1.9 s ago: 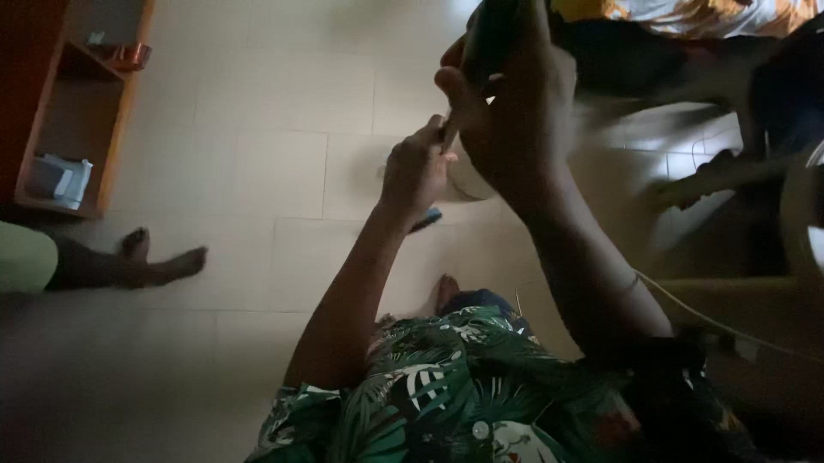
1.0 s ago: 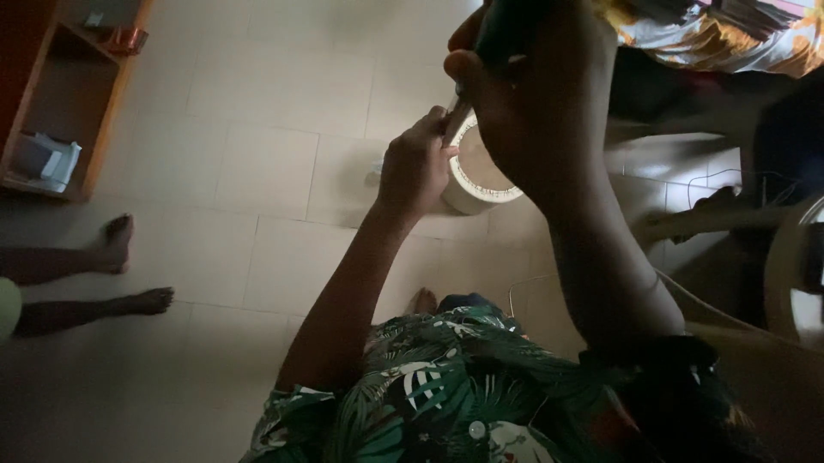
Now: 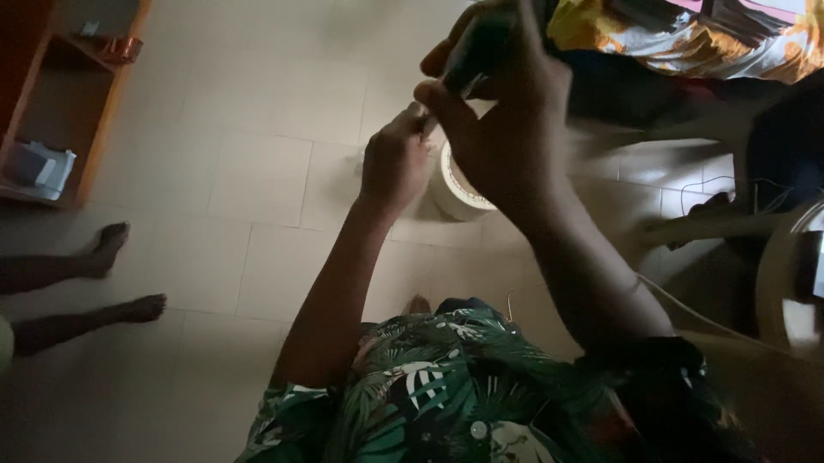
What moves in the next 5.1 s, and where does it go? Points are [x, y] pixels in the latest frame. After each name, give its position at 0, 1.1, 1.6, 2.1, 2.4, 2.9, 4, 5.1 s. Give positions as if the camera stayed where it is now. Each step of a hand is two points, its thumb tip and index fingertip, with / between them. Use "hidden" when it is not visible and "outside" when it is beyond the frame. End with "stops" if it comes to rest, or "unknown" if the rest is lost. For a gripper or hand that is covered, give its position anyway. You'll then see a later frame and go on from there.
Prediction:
long-handled broom with blue head: [427, 118] [391, 138] [329, 149] [228, 199] [196, 208] [176, 194] [126, 203] [87, 183]
left hand: [431, 137]/[429, 117] [392, 146]/[389, 144] [351, 158]/[351, 148] [285, 199]/[269, 178] [255, 209]/[247, 201] [227, 190]/[227, 197] [196, 201]/[193, 181] [172, 171]/[167, 163]
right hand: [423, 82]/[460, 41] [367, 142]/[391, 121] [269, 158]/[290, 120] [145, 148]/[132, 143] [100, 129]/[86, 129] [101, 186]/[55, 144] outside outside

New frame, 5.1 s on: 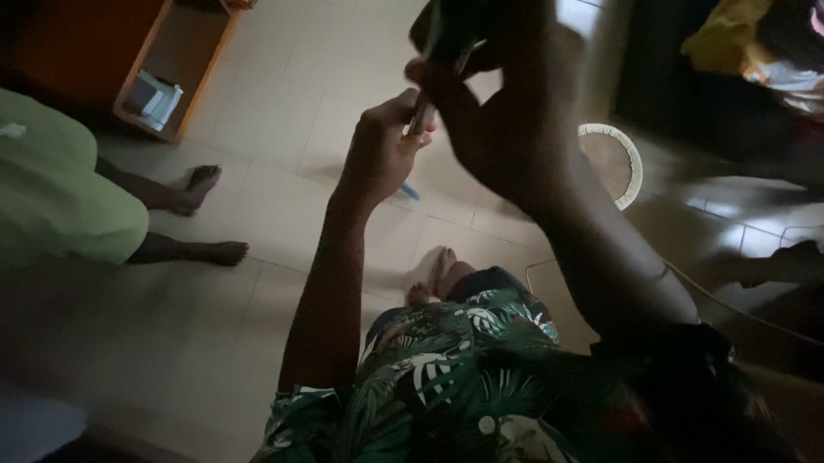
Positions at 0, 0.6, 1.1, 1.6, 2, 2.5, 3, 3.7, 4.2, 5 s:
long-handled broom with blue head: [420, 121] [398, 68] [413, 21] outside [439, 26] [453, 9] outside outside outside outside
left hand: [427, 123]/[427, 115] [386, 95]/[395, 63] [419, 51]/[421, 35] [432, 38]/[429, 32] [430, 63]/[425, 60] [448, 41]/[447, 41] [438, 17]/[438, 0] [359, 18]/[366, 13] outside outside
right hand: [413, 60]/[444, 7] outside outside outside outside outside outside outside outside outside

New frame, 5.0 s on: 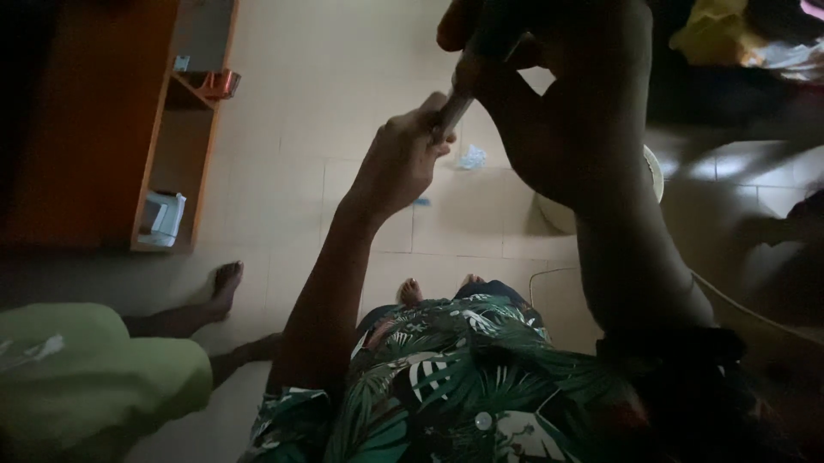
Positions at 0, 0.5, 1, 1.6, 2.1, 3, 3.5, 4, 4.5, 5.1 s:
long-handled broom with blue head: [445, 123] [451, 154] [464, 149] [529, 173] [558, 139] [707, 160] [676, 133] [685, 99] [743, 139] [717, 128]
left hand: [446, 137]/[447, 116] [447, 165]/[456, 132] [455, 150]/[469, 125] [513, 202]/[516, 174] [525, 168]/[539, 142] [652, 184]/[654, 160] [631, 151]/[638, 115] [628, 118]/[638, 91] [687, 158]/[693, 133] [661, 145]/[669, 118]
right hand: [467, 54]/[477, 45] [452, 124]/[479, 101] [459, 165]/[490, 137] [549, 120]/[586, 95] [572, 127]/[613, 92] [816, 99]/outside [760, 88]/outside [789, 65]/outside outside outside

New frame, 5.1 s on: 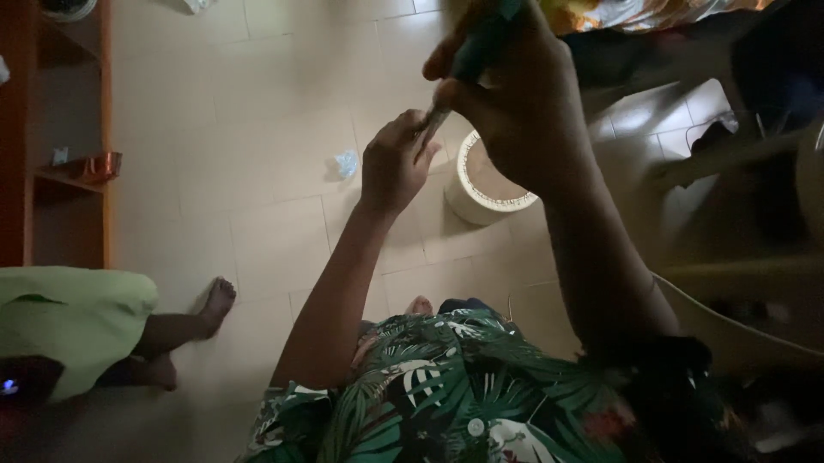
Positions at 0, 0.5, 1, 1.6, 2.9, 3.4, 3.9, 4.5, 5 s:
long-handled broom with blue head: [427, 132] [429, 160] [441, 138] [438, 89] [506, 19] outside outside outside outside
round cream plastic stool: [492, 177] [492, 177] [492, 177] [492, 177] [492, 177] [492, 177] [492, 177] [507, 151] [505, 154]
left hand: [439, 147]/[425, 122] [417, 178]/[414, 169] [431, 159]/[429, 143] [429, 112]/[429, 98] [496, 43]/[495, 38] [501, 24]/[505, 16] [493, 3]/outside outside outside
right hand: [435, 86]/[462, 62] [463, 102]/[498, 87] [469, 104]/[512, 27] [452, 86]/[483, 67] [501, 124]/[515, 109] [501, 120]/[514, 113] [495, 140]/[496, 138] [461, 171]/[461, 159] [464, 170]/[464, 150]

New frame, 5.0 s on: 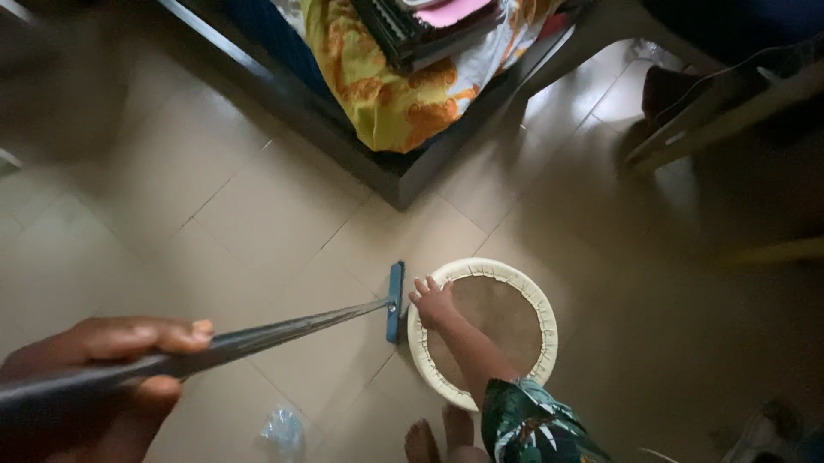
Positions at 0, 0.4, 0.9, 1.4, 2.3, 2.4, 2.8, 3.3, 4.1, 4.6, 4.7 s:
long-handled broom with blue head: [232, 346] [241, 379] [289, 393] [324, 405] [553, 442] hidden hidden hidden hidden hidden hidden
round cream plastic stool: [483, 333] [505, 349] [618, 450] outside stops
left hand: [180, 372]/[150, 336] [171, 439]/[148, 401] [261, 398]/[237, 377] [362, 412]/[347, 385] outside outside outside outside outside outside outside
right hand: [429, 320]/[410, 293] [448, 326]/[438, 310] [523, 406]/[522, 387] [505, 382]/[505, 358] unknown

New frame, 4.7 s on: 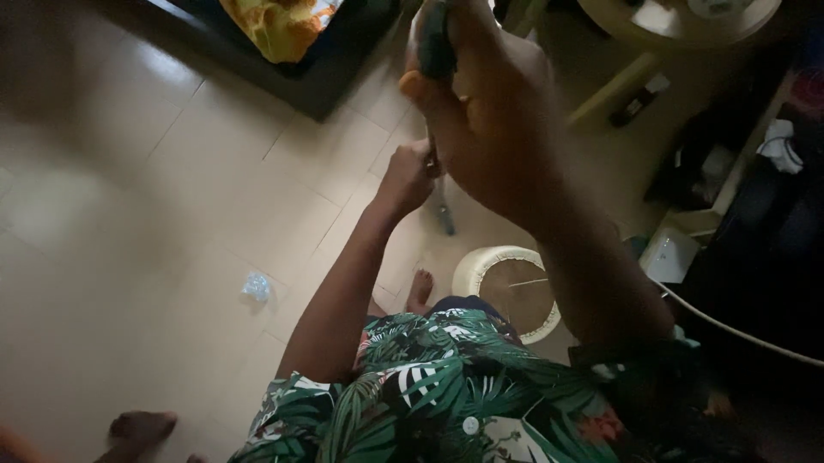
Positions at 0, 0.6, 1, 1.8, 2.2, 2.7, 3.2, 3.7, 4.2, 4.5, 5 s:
long-handled broom with blue head: [433, 152] [399, 150] [403, 115] [345, 6] outside outside outside outside outside outside outside
left hand: [437, 162]/[445, 157] [386, 167]/[387, 164] [405, 143]/[402, 131] [357, 62]/[352, 55] [356, 34]/[348, 10] [411, 28]/outside outside outside outside outside [413, 8]/[402, 6]
right hand: [410, 74]/[430, 41] [453, 54]/[470, 46] [426, 19]/outside outside outside outside outside outside outside outside outside

